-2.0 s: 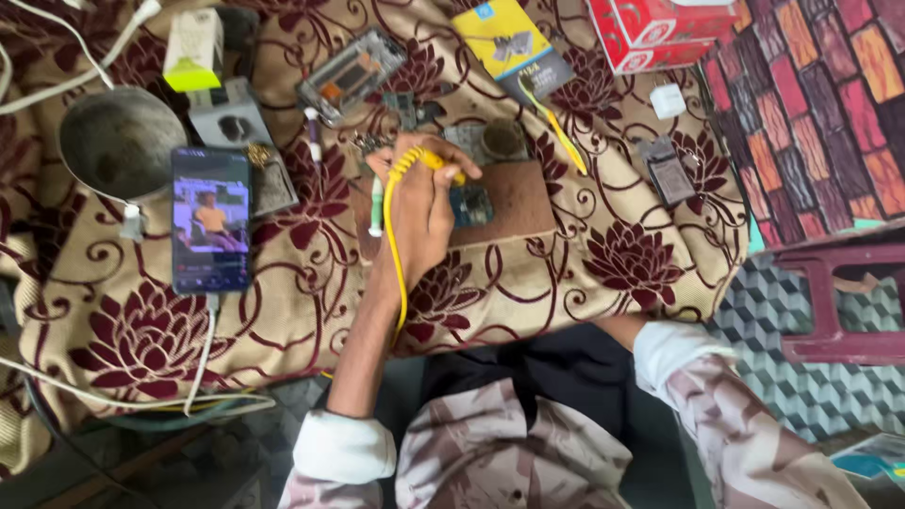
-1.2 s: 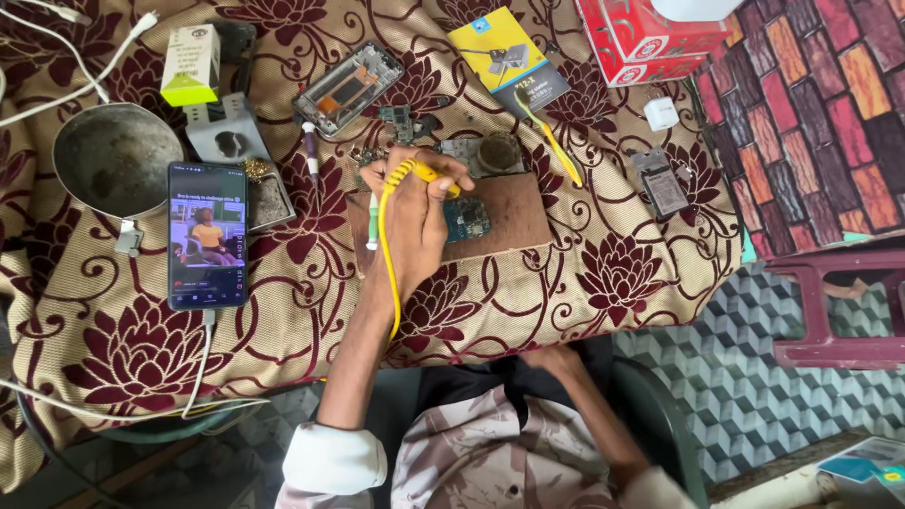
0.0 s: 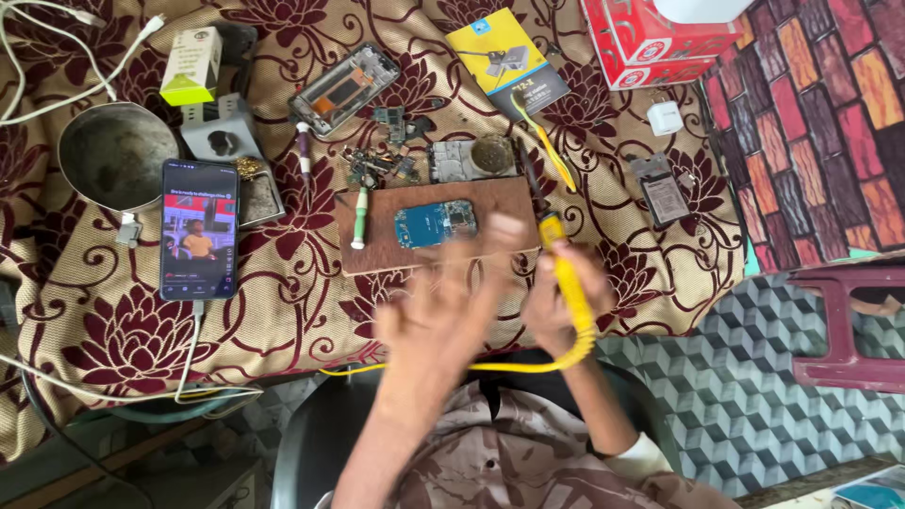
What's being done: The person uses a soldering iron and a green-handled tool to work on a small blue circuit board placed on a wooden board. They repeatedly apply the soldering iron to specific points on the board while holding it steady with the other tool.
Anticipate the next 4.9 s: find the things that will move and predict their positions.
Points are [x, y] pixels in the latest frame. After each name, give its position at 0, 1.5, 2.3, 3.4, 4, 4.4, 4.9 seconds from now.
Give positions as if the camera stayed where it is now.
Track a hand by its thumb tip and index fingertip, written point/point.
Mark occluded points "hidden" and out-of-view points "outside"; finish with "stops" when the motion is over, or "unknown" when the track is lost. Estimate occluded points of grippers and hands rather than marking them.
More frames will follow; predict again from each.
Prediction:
yellow soldering iron: [554, 238] [555, 209] [557, 221] [550, 244] stops
green-handled screwdriver: [361, 213] [409, 216] [408, 218] [410, 232] stops
left hand: [492, 272]/[488, 223] [411, 220]/[400, 208] [405, 225]/[396, 215] [392, 242]/[403, 230] [417, 237]/[411, 230] stops
right hand: [550, 254]/[572, 243] [564, 216]/[568, 202] [565, 251]/[573, 220] [574, 250]/[561, 243] stops

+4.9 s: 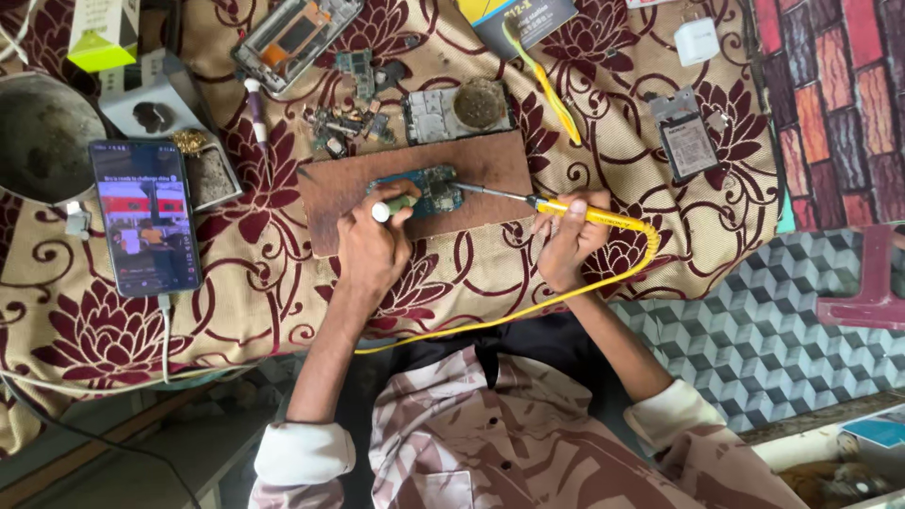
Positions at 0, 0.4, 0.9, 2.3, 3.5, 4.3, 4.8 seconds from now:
left hand: [403, 205]/[395, 192] [405, 198]/[370, 164] [399, 198]/[364, 160] [398, 196]/[363, 157] [403, 198]/[368, 160] stops
right hand: [578, 204]/[564, 203] [574, 198]/[569, 206] [572, 194]/[566, 204] [554, 199]/[550, 206] stops

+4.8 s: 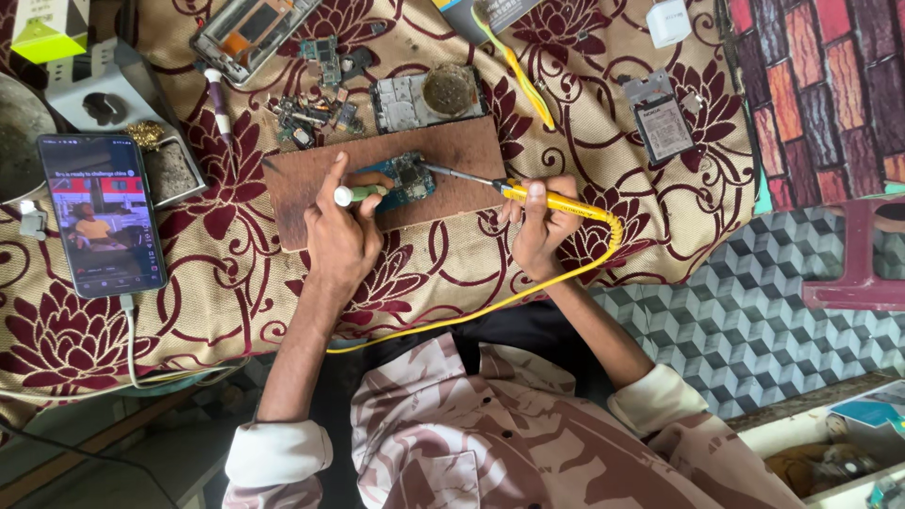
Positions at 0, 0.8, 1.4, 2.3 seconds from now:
right hand: [537, 187]/[531, 191] [536, 187]/[530, 193] [536, 188]/[527, 192] [537, 207]/[535, 200]

